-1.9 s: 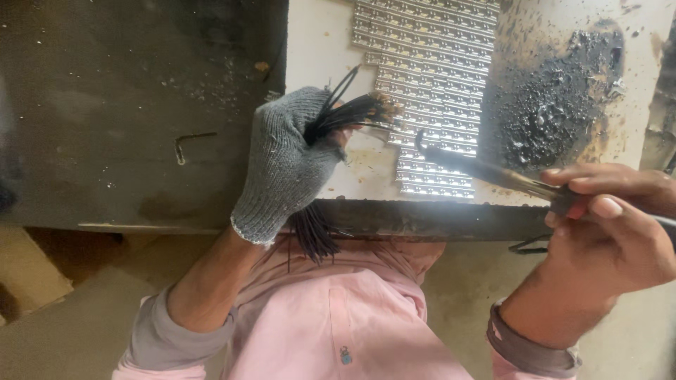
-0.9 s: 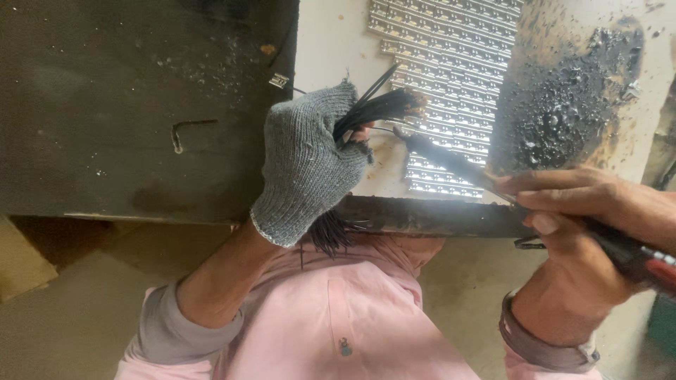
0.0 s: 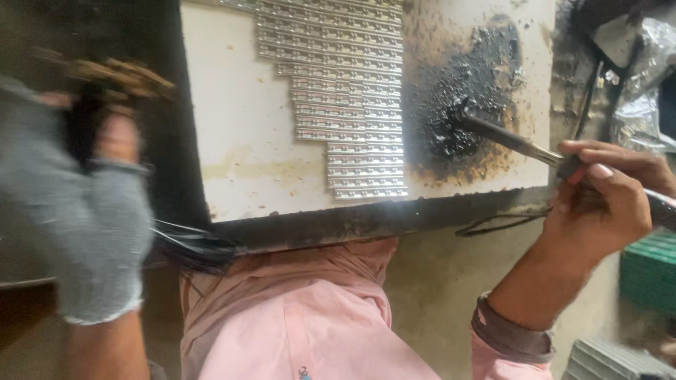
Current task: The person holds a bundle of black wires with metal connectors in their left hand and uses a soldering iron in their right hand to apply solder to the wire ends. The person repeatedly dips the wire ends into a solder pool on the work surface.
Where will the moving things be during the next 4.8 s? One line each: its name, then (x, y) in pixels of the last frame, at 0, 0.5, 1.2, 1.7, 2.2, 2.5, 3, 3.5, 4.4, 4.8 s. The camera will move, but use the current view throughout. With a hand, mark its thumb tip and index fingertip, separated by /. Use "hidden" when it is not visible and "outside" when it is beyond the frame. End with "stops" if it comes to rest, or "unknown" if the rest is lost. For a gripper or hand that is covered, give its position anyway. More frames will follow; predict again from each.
bundle of black wires: (84, 125) (237, 124) (259, 122) (263, 119) (123, 135) (153, 150) (254, 121) (277, 117) (286, 116) (177, 148)
soldering iron: (560, 164) (516, 161) (432, 159) (441, 153) (565, 166) (562, 158) (468, 176) (450, 165) (522, 149) (573, 163)
left hand: (105, 137)/(109, 123) (256, 116)/(266, 115) (272, 130)/(263, 130) (272, 133)/(258, 124) (137, 133)/(150, 116) (185, 155)/(186, 140) (279, 127)/(271, 125) (283, 127)/(277, 136) (291, 126)/(277, 130) (197, 139)/(199, 131)
right hand: (611, 175)/(596, 177) (565, 174)/(553, 174) (442, 146)/(454, 152) (475, 152)/(469, 151) (615, 181)/(599, 191) (609, 170)/(592, 170) (488, 166)/(497, 175) (472, 148)/(477, 160) (527, 151)/(523, 142) (626, 181)/(607, 186)

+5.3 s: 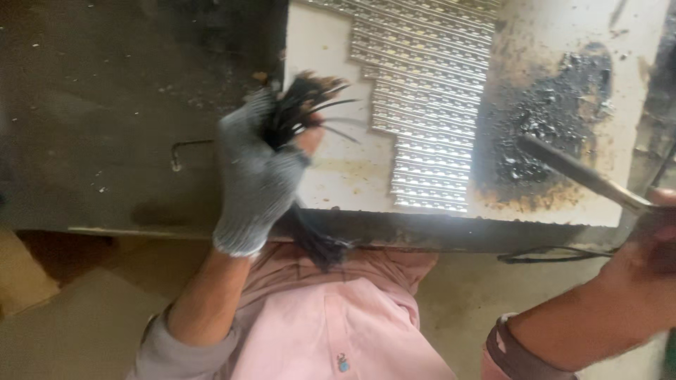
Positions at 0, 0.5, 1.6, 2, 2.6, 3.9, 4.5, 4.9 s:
bundle of black wires: (287, 118) (325, 114) (337, 110) (176, 110) (314, 116) (346, 108) (173, 96) (320, 187)
soldering iron: (632, 202) (518, 180) (620, 168) (653, 218) (635, 199) (535, 153) (636, 209) (613, 230)
left hand: (314, 126)/(317, 113) (334, 117)/(332, 117) (341, 123)/(329, 115) (237, 112)/(246, 112) (340, 119)/(338, 115) (358, 115)/(350, 116) (221, 101)/(220, 90) (344, 183)/(347, 173)
right hand: (657, 224)/(660, 230) (545, 157)/(555, 173) (630, 180)/(624, 185) outside (667, 224)/(666, 227) (590, 137)/(579, 152) outside/(673, 237) (658, 253)/(643, 251)

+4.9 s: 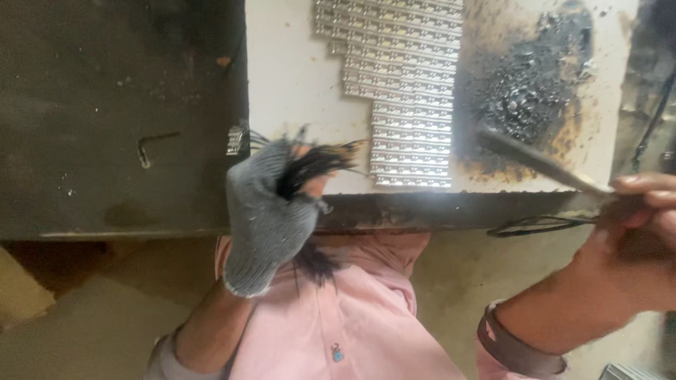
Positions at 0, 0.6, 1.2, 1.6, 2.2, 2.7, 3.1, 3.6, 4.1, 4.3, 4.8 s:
bundle of black wires: (299, 172) (336, 180) (336, 179) (334, 181) (243, 157) (313, 172) (324, 168) (325, 167) (267, 173) (164, 154) (284, 140)
soldering iron: (602, 193) (513, 228) (493, 250) (621, 199) (626, 165) (547, 215) (502, 216) (495, 226) (648, 175) (634, 165) (515, 190)
left hand: (323, 166)/(326, 156) (339, 189)/(341, 175) (339, 184)/(342, 167) (336, 184)/(338, 170) (260, 158)/(267, 151) (334, 169)/(330, 157) (337, 171)/(326, 163) (337, 173)/(329, 159) (279, 154)/(290, 150) (223, 132)/(214, 124) (304, 138)/(294, 132)
right hand: (648, 213)/(633, 211) (546, 212)/(549, 228) (520, 269)/(507, 249) outside/(660, 211) outside/(664, 177) (589, 230)/(598, 229) (516, 206)/(528, 214) (532, 238)/(528, 234) outside outside (534, 193)/(550, 196)

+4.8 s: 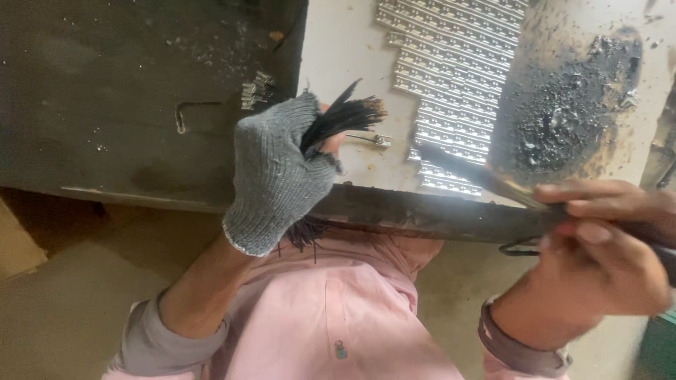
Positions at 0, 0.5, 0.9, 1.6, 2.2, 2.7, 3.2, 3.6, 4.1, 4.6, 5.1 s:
bundle of black wires: (323, 127) (339, 127) (337, 130) (247, 87) (354, 146) (374, 149) (376, 147) (364, 150) (274, 118) (364, 119) (361, 124)
soldering iron: (547, 209) (501, 201) (644, 193) (658, 198) (563, 231) (538, 219) (539, 207) (668, 213) (655, 195) (587, 216) (577, 218)
left hand: (345, 127)/(335, 120) (345, 138)/(338, 121) (341, 144)/(339, 121) (269, 97)/(278, 90) (373, 140)/(368, 141) (381, 154)/(374, 143) (381, 157)/(373, 143) (360, 158)/(362, 152) (299, 112)/(288, 129) (378, 129)/(382, 119) (378, 139)/(373, 132)
right hand: (566, 214)/(585, 219) (520, 205)/(513, 196) (666, 231)/(659, 226) outside (604, 241)/(604, 245) (573, 213)/(579, 222) (563, 202)/(581, 213) outside outside (617, 221)/(635, 229) (601, 211)/(628, 227)

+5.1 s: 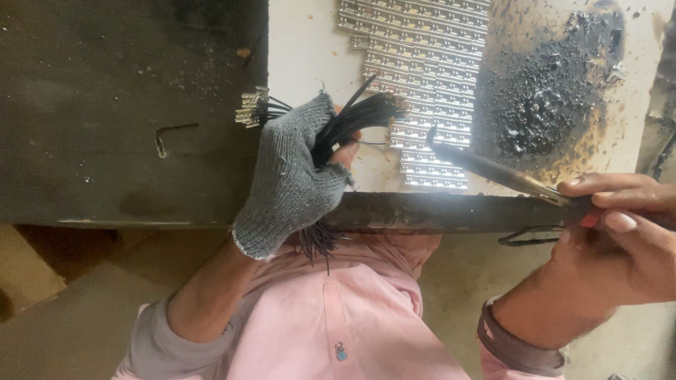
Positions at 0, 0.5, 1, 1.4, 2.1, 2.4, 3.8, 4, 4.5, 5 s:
bundle of black wires: (338, 129) (352, 129) (366, 127) (366, 124) (199, 119) (258, 111) (337, 125) (339, 122) (359, 114) (373, 114)
soldering iron: (568, 203) (544, 203) (523, 191) (500, 221) (666, 184) (651, 178) (558, 199) (554, 196) (573, 195) (531, 179)
left hand: (356, 142)/(351, 136) (362, 137)/(360, 138) (360, 139)/(358, 130) (361, 137)/(358, 131) (256, 125)/(267, 112) (262, 120)/(260, 108) (365, 128)/(356, 124) (367, 124)/(357, 123) (381, 117)/(362, 126) (370, 125)/(360, 125)
right hand: (593, 193)/(619, 208) (577, 191)/(596, 206) (544, 193)/(561, 190) (501, 238)/(500, 222) outside outside (591, 187)/(604, 204) (589, 186)/(601, 203) (593, 189)/(603, 206) (562, 166)/(578, 181)

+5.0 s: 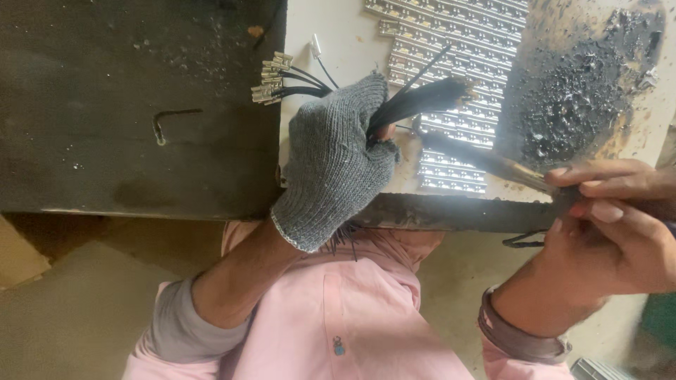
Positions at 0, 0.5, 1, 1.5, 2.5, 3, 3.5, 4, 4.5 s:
bundle of black wires: (393, 110) (395, 108) (327, 122) (309, 121) (378, 95) (405, 77) (370, 93) (319, 92) (333, 101)
soldering iron: (556, 191) (562, 181) outside (667, 191) (533, 168) (587, 182) (637, 195) outside (673, 191)
left hand: (388, 122)/(379, 121) (386, 127)/(379, 122) (333, 129)/(345, 116) (340, 120)/(335, 121) (374, 106)/(369, 109) (388, 95)/(393, 84) (367, 101)/(367, 109) (343, 108)/(339, 103) (349, 112)/(343, 106)
right hand: (591, 179)/(608, 197) (600, 172)/(607, 187) outside outside (570, 174)/(572, 187) unknown

